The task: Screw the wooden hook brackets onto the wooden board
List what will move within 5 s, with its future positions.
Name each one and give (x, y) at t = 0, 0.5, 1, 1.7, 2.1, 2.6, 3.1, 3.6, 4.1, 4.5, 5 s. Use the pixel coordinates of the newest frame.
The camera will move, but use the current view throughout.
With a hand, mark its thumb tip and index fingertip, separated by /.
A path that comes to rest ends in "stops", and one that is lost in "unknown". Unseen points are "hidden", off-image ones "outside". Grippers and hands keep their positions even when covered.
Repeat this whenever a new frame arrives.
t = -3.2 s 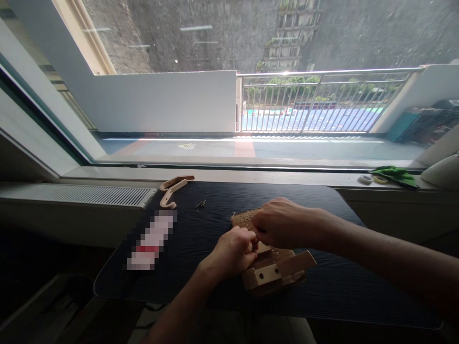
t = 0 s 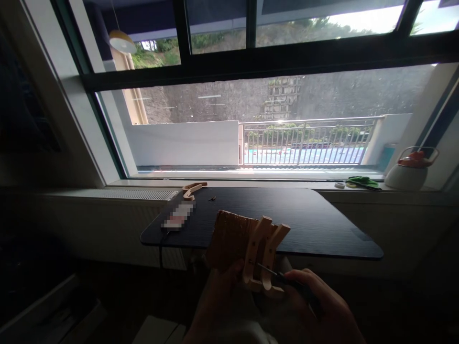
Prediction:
wooden board with hook brackets: (240, 218) (239, 195) (242, 199) (240, 204) (240, 203) (241, 205) (245, 204) stops
black-handled screwdriver: (290, 280) (274, 209) (266, 214) (267, 220) (268, 219) (268, 219) (267, 223) stops
right hand: (290, 291)/(286, 283) (280, 214)/(281, 209) (271, 216)/(270, 213) (270, 220)/(270, 218) (271, 220)/(270, 217) (270, 221)/(270, 217) (267, 227)/(266, 220) stops

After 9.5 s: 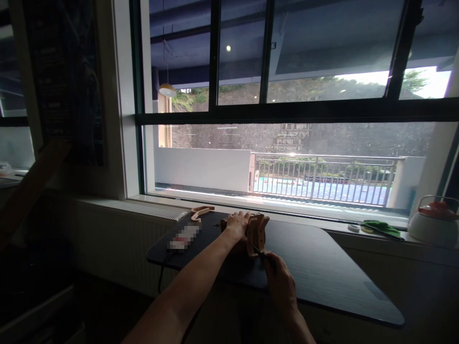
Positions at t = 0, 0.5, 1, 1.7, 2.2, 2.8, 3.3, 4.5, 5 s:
black-handled screwdriver: (265, 258) (265, 259) (265, 256) (266, 252) (263, 250) stops
right hand: (267, 262)/(267, 255) (266, 262)/(265, 257) (269, 258)/(265, 254) (266, 252)/(267, 257) (263, 252)/(263, 254) (261, 249)/(260, 255) (260, 248)/(258, 251) stops

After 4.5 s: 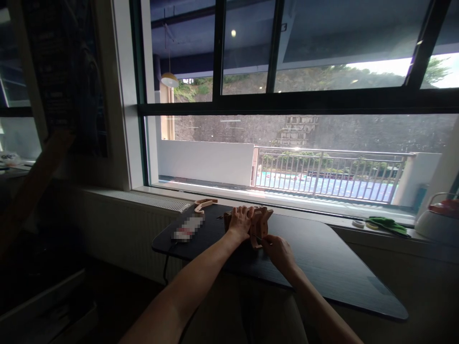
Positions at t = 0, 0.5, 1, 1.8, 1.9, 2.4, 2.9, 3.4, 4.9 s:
right hand: (264, 240)/(262, 243) (264, 242)/(261, 244) (264, 243)/(261, 243) (269, 239)/(266, 239) (268, 241)/(266, 240) (269, 241)/(271, 244) (270, 242)/(269, 242) (270, 243)/(270, 241) (272, 250)/(270, 254)

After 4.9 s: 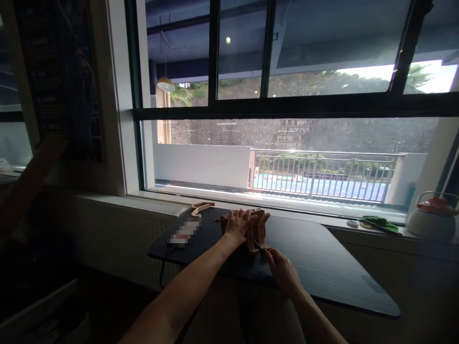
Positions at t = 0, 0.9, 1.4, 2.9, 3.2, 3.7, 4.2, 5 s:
black-handled screwdriver: (264, 251) (274, 238) (269, 236) (266, 246) (261, 243) (256, 241) (257, 247) (260, 250)
right hand: (268, 252)/(266, 255) (271, 238)/(265, 235) (268, 237)/(261, 235) (265, 246)/(260, 242) (263, 246)/(259, 249) (259, 243)/(258, 246) (262, 252)/(256, 251) (261, 251)/(260, 252)

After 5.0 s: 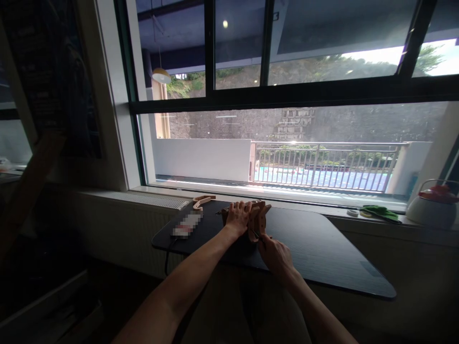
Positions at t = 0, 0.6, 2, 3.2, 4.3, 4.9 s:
black-handled screwdriver: (260, 240) (261, 240) (258, 235) (258, 236) (274, 241) (270, 241)
right hand: (262, 240)/(261, 242) (263, 240)/(263, 244) (263, 241)/(256, 238) (260, 238)/(258, 241) (272, 243)/(269, 235) (271, 245)/(270, 238)

